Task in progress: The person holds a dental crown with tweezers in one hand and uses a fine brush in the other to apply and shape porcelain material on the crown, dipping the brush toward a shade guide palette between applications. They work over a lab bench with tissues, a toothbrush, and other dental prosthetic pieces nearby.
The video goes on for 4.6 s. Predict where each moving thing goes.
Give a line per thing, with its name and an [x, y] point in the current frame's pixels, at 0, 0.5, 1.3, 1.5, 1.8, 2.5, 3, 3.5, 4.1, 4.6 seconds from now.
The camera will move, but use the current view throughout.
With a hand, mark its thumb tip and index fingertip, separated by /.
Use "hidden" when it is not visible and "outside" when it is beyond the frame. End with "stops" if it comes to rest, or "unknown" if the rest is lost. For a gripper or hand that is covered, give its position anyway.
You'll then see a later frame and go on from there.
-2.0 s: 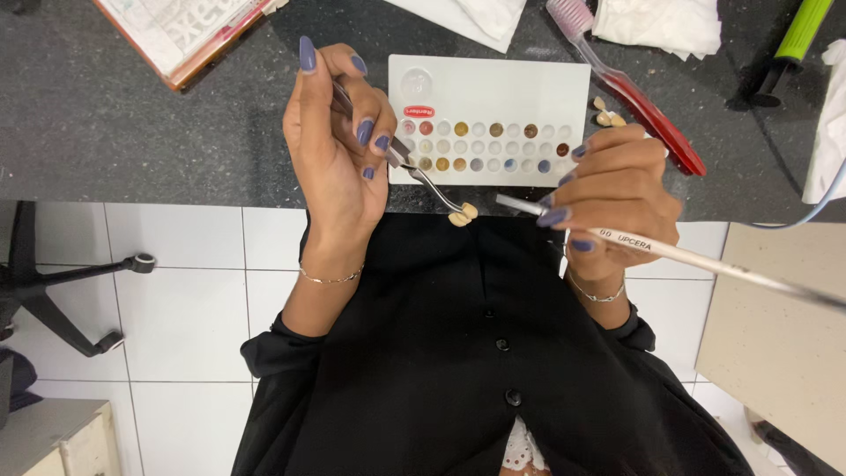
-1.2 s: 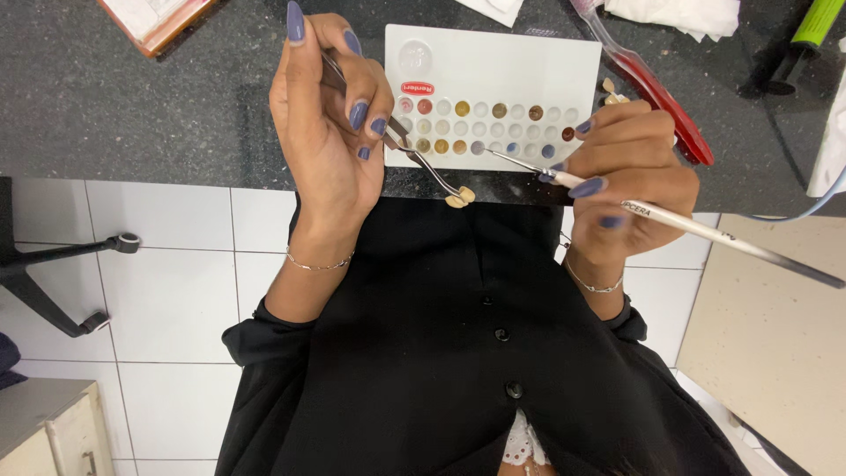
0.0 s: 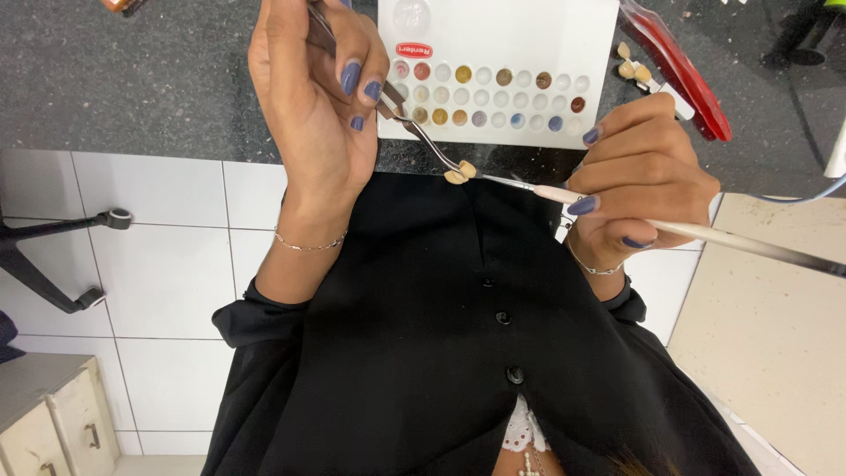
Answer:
metal tweezers: [390, 102] [390, 101] [387, 103] [387, 103] [388, 104] [394, 105] [389, 113] [380, 154] [372, 145] [378, 150]
ivory dental crown: [460, 173] [460, 173] [458, 174] [458, 174] [458, 174] [462, 179] [459, 183] [447, 215] [439, 210] [439, 205]
fine white-handled brush: [650, 222] [650, 224] [651, 229] [651, 228] [651, 229] [728, 150] [701, 107] [672, 166] [708, 195] [708, 184]
left hand: outside/[342, 46] outside/[342, 44] outside/[340, 38] outside/[341, 39] outside/[340, 40] outside/[352, 31] outside/[349, 37] [305, 42]/[355, 88] [281, 30]/[344, 79] [294, 32]/[377, 54]
right hand: [626, 252]/[583, 205] [615, 253]/[587, 206] [617, 256]/[587, 208] [616, 254]/[586, 207] [616, 252]/[585, 203] [744, 180]/[735, 165] [698, 117]/[694, 74] [639, 163]/[639, 138] [651, 177]/[629, 158] [634, 160]/[619, 146]

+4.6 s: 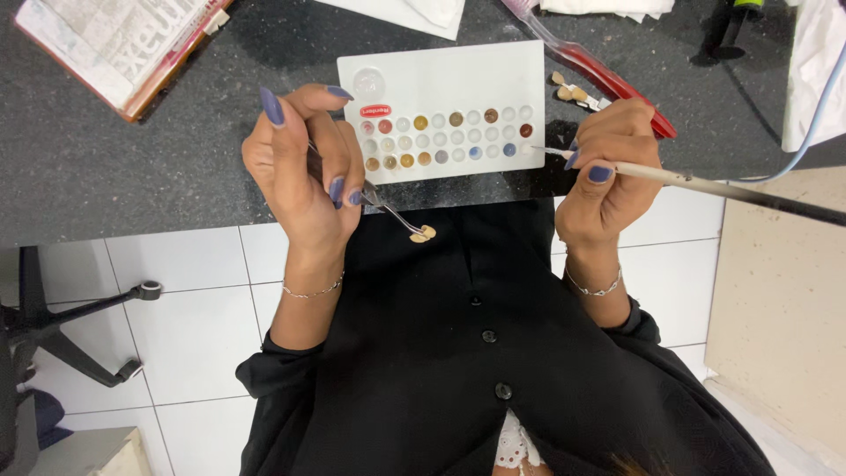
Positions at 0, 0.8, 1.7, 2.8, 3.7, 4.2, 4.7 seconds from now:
metal tweezers: [361, 194] [374, 176] [377, 175] [381, 173] [379, 167] [380, 156] [382, 156]
ivory dental crown: [423, 234] [443, 220] [444, 225] [443, 224] [443, 217] [446, 201] [448, 202]
fine white-handled brush: [668, 177] [667, 191] [615, 232] [619, 233] [624, 209] [613, 187] [619, 183]
left hand: [275, 110]/[348, 115] [279, 102]/[343, 117] [290, 90]/[345, 97] [300, 86]/[365, 84] [307, 72]/[365, 73] [285, 76]/[355, 66] [297, 65]/[369, 69]
right hand: [594, 167]/[583, 155] [619, 192]/[605, 175] [561, 265]/[536, 236] [553, 260]/[529, 239] [560, 226]/[536, 216] [555, 192]/[541, 181] [555, 193]/[535, 174]

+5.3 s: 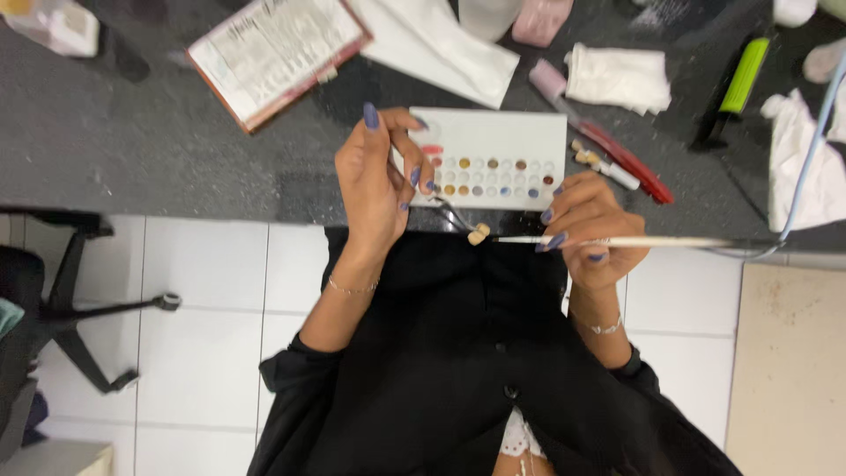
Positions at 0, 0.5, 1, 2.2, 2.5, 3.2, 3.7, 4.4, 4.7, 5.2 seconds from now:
fine white-handled brush: [628, 241] [621, 248] [637, 259] [642, 264] [636, 263] [636, 264] [630, 266] [650, 248] [676, 219] [671, 211]
left hand: [369, 117]/[416, 128] [360, 116]/[412, 113] [355, 112]/[411, 122] [367, 116]/[421, 121] [369, 113]/[421, 120] [366, 117]/[419, 116] [372, 116]/[423, 114] [366, 115]/[412, 116] [351, 119]/[405, 123] [350, 121]/[403, 125]
right hand: [594, 252]/[561, 238] [593, 266]/[570, 243] [609, 277]/[579, 253] [611, 277]/[579, 255] [605, 274]/[577, 256] [597, 279]/[569, 260] [589, 281]/[565, 259] [634, 251]/[591, 254] [633, 213]/[607, 208] [621, 205]/[597, 203]

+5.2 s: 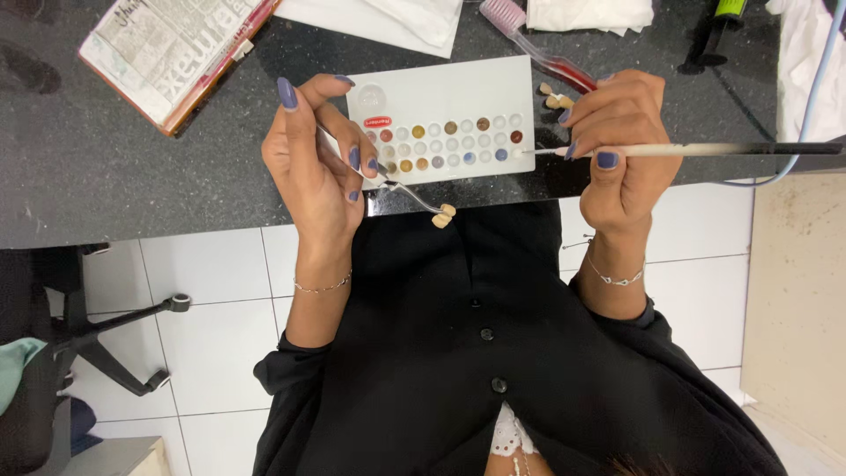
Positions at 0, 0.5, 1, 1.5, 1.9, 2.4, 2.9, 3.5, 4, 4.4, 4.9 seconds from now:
fine white-handled brush: [664, 149] [660, 154] [644, 194] [618, 194] [616, 196] [621, 204] [615, 214] [610, 219] [608, 224] [606, 226] [604, 234]
left hand: [287, 99]/[351, 92] [287, 100]/[356, 100] [296, 98]/[363, 97] [292, 99]/[352, 105] [294, 99]/[354, 105] [296, 98]/[358, 106] [296, 101]/[358, 108] [292, 105]/[352, 109] [294, 103]/[353, 107] stops
right hand: [605, 151]/[581, 150] [605, 152]/[584, 148] [611, 219]/[588, 197] [562, 215]/[546, 198] [556, 221]/[540, 202] [565, 228]/[547, 209] [552, 245]/[538, 218] [549, 253]/[534, 224] [543, 259]/[532, 232] [539, 257]/[529, 235] [543, 274]/[531, 241]

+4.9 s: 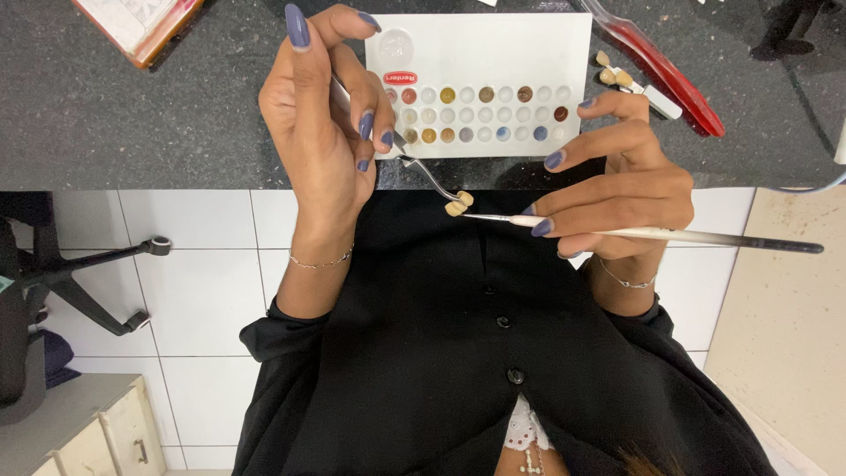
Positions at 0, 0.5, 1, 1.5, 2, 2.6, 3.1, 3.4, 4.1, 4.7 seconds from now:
fine white-handled brush: [634, 231] [627, 237] [650, 222] [641, 216] [640, 211] [691, 152] [667, 161] [670, 160] [706, 119] [626, 189]
left hand: [303, 40]/[376, 51] [302, 43]/[378, 50] [310, 40]/[380, 48] [309, 31]/[381, 45] [308, 33]/[381, 42] [303, 37]/[376, 67] [335, 45]/[376, 52] [321, 40]/[388, 57] [309, 28]/[373, 49] [304, 33]/[366, 55]
right hand: [562, 267]/[551, 229] [556, 269]/[548, 233] [576, 254]/[564, 221] [570, 244]/[557, 209] [565, 230]/[560, 199] [680, 156]/[688, 135] [616, 148]/[617, 134] [617, 145]/[614, 133] [708, 109]/[689, 99] [582, 148]/[574, 136]

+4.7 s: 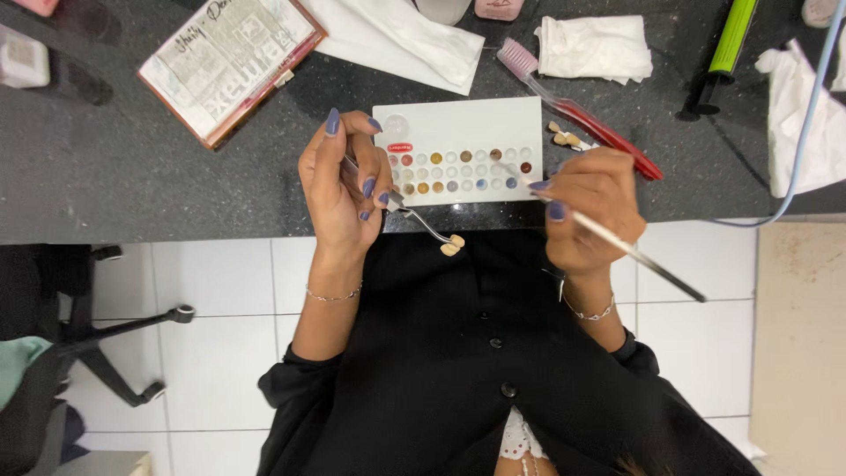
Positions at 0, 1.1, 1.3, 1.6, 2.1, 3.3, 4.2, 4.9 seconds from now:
fine white-handled brush: [595, 227] [614, 189] [613, 185] [605, 190] [599, 178] [625, 230] [619, 228] [613, 236]
left hand: [327, 120]/[374, 133] [332, 118]/[378, 134] [337, 117]/[382, 133] [340, 121]/[371, 133] [328, 118]/[377, 127] [336, 118]/[386, 132] stops
right hand: [552, 196]/[546, 187] [593, 170]/[564, 154] [594, 168]/[566, 147] [581, 168]/[557, 148] [573, 162]/[580, 152] [568, 253]/[555, 234] [552, 242]/[545, 232] [549, 249]/[540, 240]

